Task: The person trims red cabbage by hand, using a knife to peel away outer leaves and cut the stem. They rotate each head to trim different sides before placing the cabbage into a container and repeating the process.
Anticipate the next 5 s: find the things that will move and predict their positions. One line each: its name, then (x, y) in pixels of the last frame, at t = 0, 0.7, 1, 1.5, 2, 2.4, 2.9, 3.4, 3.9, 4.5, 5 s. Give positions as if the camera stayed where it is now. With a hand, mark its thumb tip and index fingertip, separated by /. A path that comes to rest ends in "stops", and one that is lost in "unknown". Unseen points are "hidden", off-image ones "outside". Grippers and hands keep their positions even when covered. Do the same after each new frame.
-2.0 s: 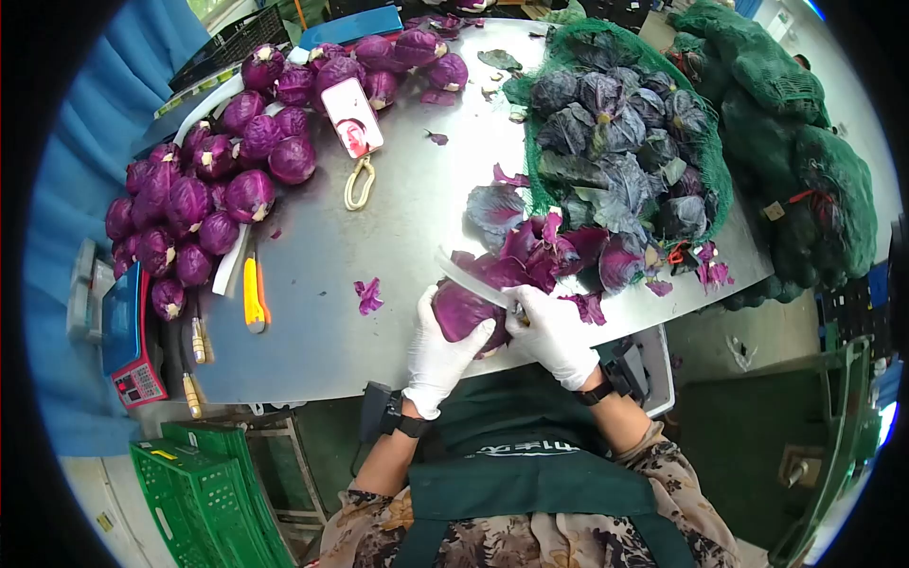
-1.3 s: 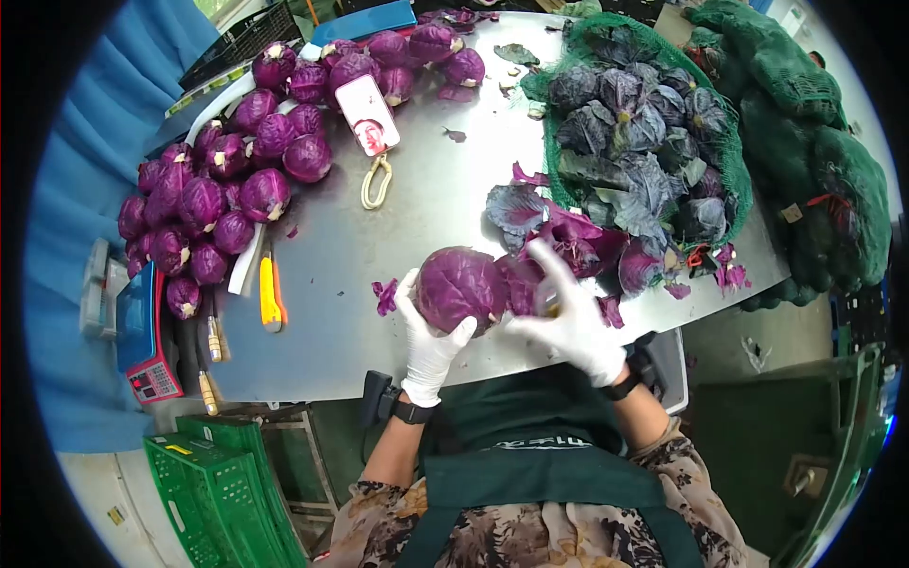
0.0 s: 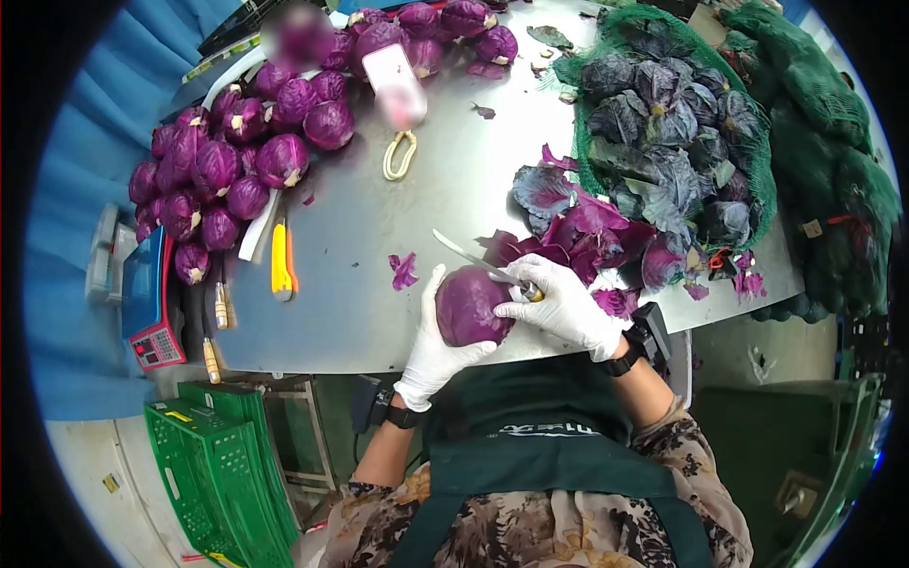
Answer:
curved knife with yellow handle: (491, 268) (572, 260) (533, 258) (533, 261) (527, 314) (510, 300) (533, 288) (530, 338) (525, 325) (516, 362) (743, 319)
glossy red cabbage: (473, 307) (481, 313) (465, 298) (464, 291) (460, 284) (460, 281) (407, 270) (228, 267) stops
left hand: (497, 349)/(440, 267) (501, 355)/(451, 273) (427, 304)/(443, 274) (402, 281)/(458, 262) (406, 278)/(453, 257) (406, 274)/(459, 257) (371, 272)/(394, 252) (250, 260)/(202, 268) (237, 257)/(198, 270) (320, 167)/(301, 148) (672, 164)/(667, 147)
right hand: (497, 315)/(496, 273) (545, 263)/(556, 228) (514, 306)/(511, 262) (511, 313)/(513, 265) (503, 331)/(509, 321) (499, 318)/(500, 289) (515, 317)/(519, 302) (515, 342)/(519, 338) (514, 340)/(519, 335) (523, 388)/(513, 399) (764, 295)/(755, 299)

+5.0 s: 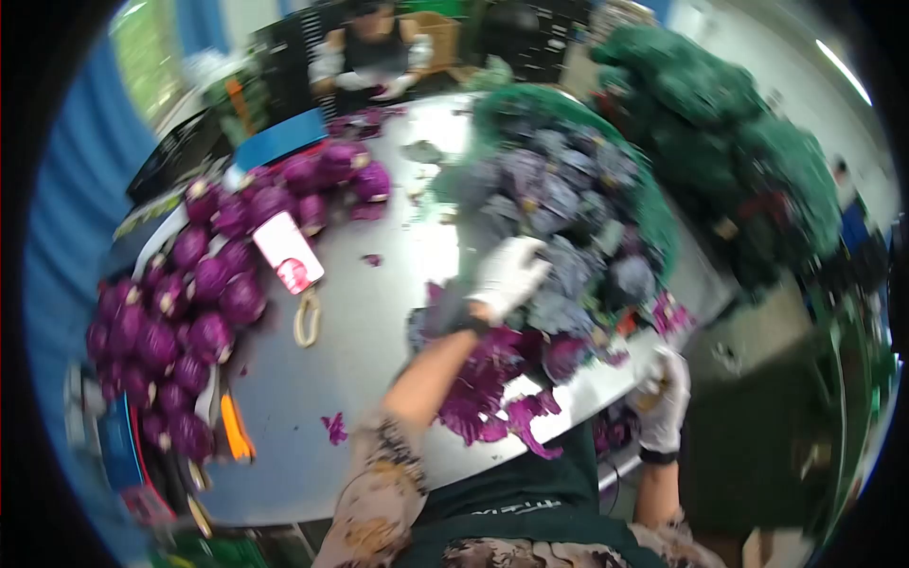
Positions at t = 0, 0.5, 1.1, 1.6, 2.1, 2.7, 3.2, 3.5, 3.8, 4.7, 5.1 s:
curved knife with yellow handle: (655, 381) (638, 314) (610, 238) (440, 404) (411, 411) (440, 347) (415, 422) (395, 416) (451, 413) (472, 351) (405, 462)
red cabbage with dusky outer leaves: hidden (580, 270) (543, 255) (395, 422) (402, 430) (411, 428) (396, 436) (406, 436) (418, 438) (408, 432) (409, 423)
left hand: (545, 263)/(539, 246) (567, 300)/(564, 250) (559, 275)/(523, 224) (415, 439)/(354, 409) (433, 448)/(380, 407) (450, 445)/(404, 398) (432, 445)/(385, 404) (431, 441)/(391, 403) (432, 456)/(399, 404) (432, 449)/(393, 406) (439, 438)/(390, 399)
right hand: (671, 350)/(662, 357) (670, 277)/(663, 272) (586, 284)/(591, 255) (427, 427)/(412, 395) (415, 435)/(402, 400) (450, 366)/(453, 350) (421, 451)/(405, 401) (416, 454)/(395, 406) (430, 428)/(431, 413) (461, 380)/(466, 389) (413, 501)/(398, 485)

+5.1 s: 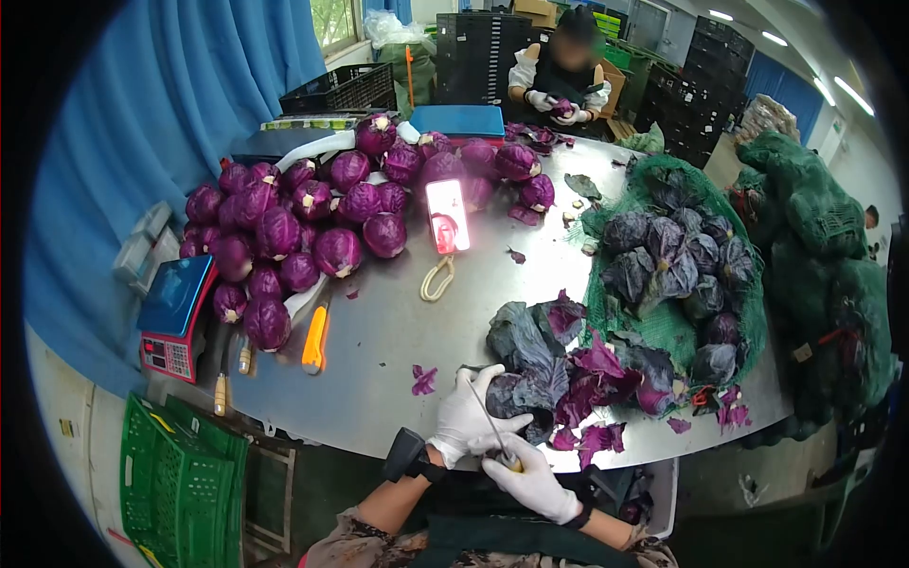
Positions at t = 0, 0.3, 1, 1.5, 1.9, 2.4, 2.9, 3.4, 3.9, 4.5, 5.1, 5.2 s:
curved knife with yellow handle: (494, 429) (547, 400) (571, 403) (543, 423) (539, 410) (545, 413) (542, 411) (655, 347) (566, 391) (537, 424) (537, 403) (550, 424)
red cabbage with dusky outer leaves: (506, 400) (502, 400) (498, 404) (499, 407) (499, 403) (503, 402) (499, 405) (487, 399) (470, 411) (498, 410) (508, 421) (505, 418)
left hand: (527, 423)/(498, 373) (519, 422)/(492, 371) (507, 428)/(482, 377) (499, 428)/(484, 378) (514, 432)/(488, 376) (521, 428)/(496, 375) (515, 430)/(491, 376) (499, 420)/(465, 365) (480, 442)/(447, 389) (507, 444)/(479, 379) (509, 450)/(502, 387) (498, 438)/(483, 379)
right hand: (482, 467)/(476, 447) (529, 397)/(539, 386) (562, 407)/(560, 399) (549, 446)/(553, 437) (549, 441)/(557, 435) (549, 439)/(565, 434) (537, 422)/(544, 411) (649, 360)/(647, 358) (557, 419)/(556, 413) (526, 437)/(535, 409) (529, 429)/(534, 398) (530, 433)/(541, 408)

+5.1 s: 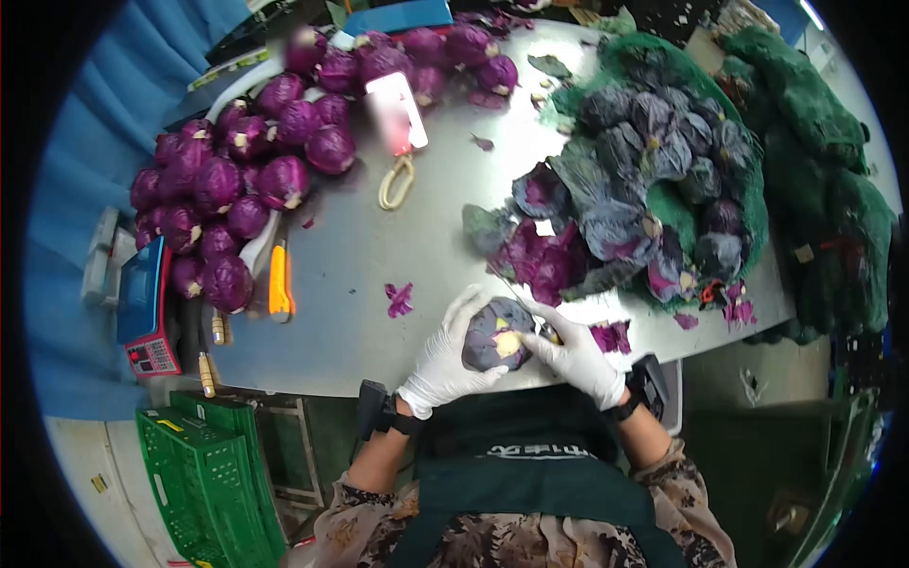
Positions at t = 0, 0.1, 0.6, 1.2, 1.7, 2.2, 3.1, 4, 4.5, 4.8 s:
curved knife with yellow handle: (528, 310) (547, 332) (512, 344) (527, 306) (521, 322) (480, 313) (490, 319) (580, 256) (527, 309) (539, 253)
left hand: (505, 369)/(485, 295) (491, 356)/(462, 290) (509, 371)/(467, 300) (519, 363)/(473, 301) (515, 365)/(472, 309) (504, 338)/(475, 292) (507, 347)/(483, 305) (503, 353)/(488, 306) (500, 362)/(471, 295) (496, 370)/(474, 298)
right hand: (524, 342)/(525, 303) (526, 346)/(534, 314) (524, 362)/(526, 311) (533, 327)/(531, 299) (529, 337)/(524, 307) (512, 336)/(504, 309) (511, 356)/(502, 315) (564, 259)/(573, 247) (498, 325)/(492, 293) (531, 286)/(523, 278)

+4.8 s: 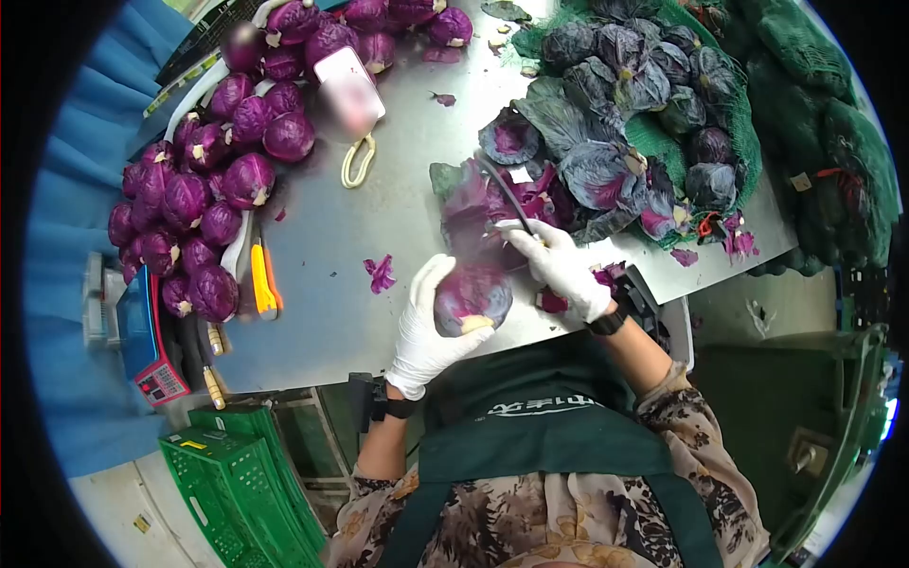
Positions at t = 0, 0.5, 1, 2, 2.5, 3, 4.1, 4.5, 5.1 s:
curved knife with yellow handle: (514, 203) (481, 278) (458, 294) (455, 274) (491, 232) (547, 200) (570, 214) (472, 285) (556, 228)
red cabbage with dusky outer leaves: (472, 300) (458, 289) (453, 281) (456, 278) (466, 282) (458, 301) (476, 300) (481, 297) (495, 295)
left hand: (486, 333)/(451, 262) (479, 320)/(425, 252) (481, 317)/(416, 251) (487, 308)/(425, 246) (493, 316)/(428, 252) (475, 318)/(428, 267) (490, 324)/(448, 262) (497, 319)/(466, 257) (504, 325)/(476, 247)
right hand: (510, 239)/(502, 232) (493, 297)/(487, 247) (488, 312)/(479, 252) (484, 298)/(475, 240) (495, 235)/(489, 225) (548, 194)/(529, 196) (557, 213)/(561, 213) (508, 301)/(496, 267) (538, 228)/(538, 222)

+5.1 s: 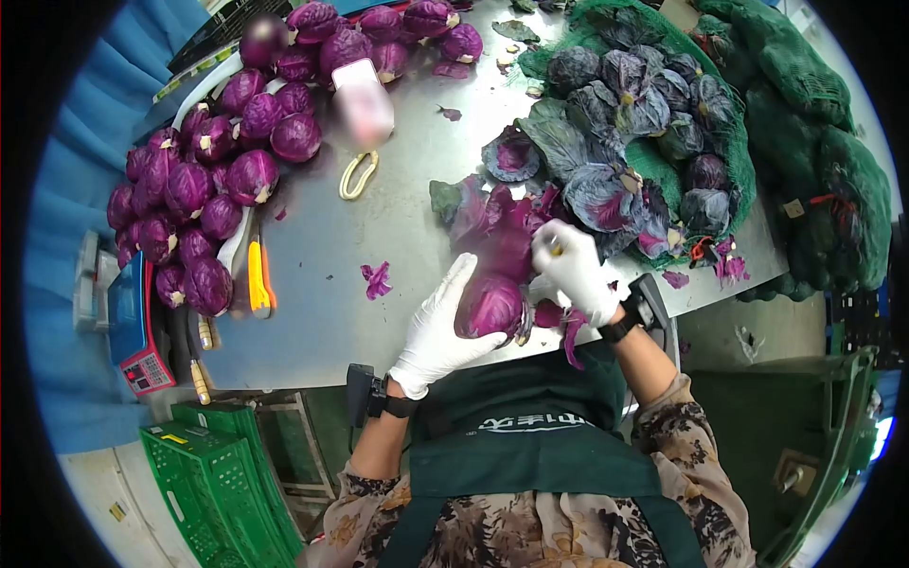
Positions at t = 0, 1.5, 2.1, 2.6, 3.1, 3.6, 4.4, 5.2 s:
curved knife with yellow handle: (552, 244) (511, 273) (514, 279) (510, 260) (526, 282) (489, 277) (491, 281) (547, 280)
red cabbage with dusky outer leaves: (490, 307) (443, 327) (449, 326) (453, 333) (481, 304) (481, 308) (486, 317) (487, 321)
left hand: (498, 337)/(474, 259) (445, 349)/(418, 288) (469, 361)/(427, 298) (469, 359)/(432, 304) (489, 342)/(458, 287) (498, 342)/(453, 269) (503, 353)/(458, 273) (502, 360)/(462, 275)
right hand: (535, 244)/(535, 238) (493, 282)/(495, 266) (480, 308)/(494, 258) (502, 267)/(508, 259) (498, 313)/(502, 262) (493, 321)/(508, 278) (498, 334)/(510, 291) (519, 285)/(529, 281)

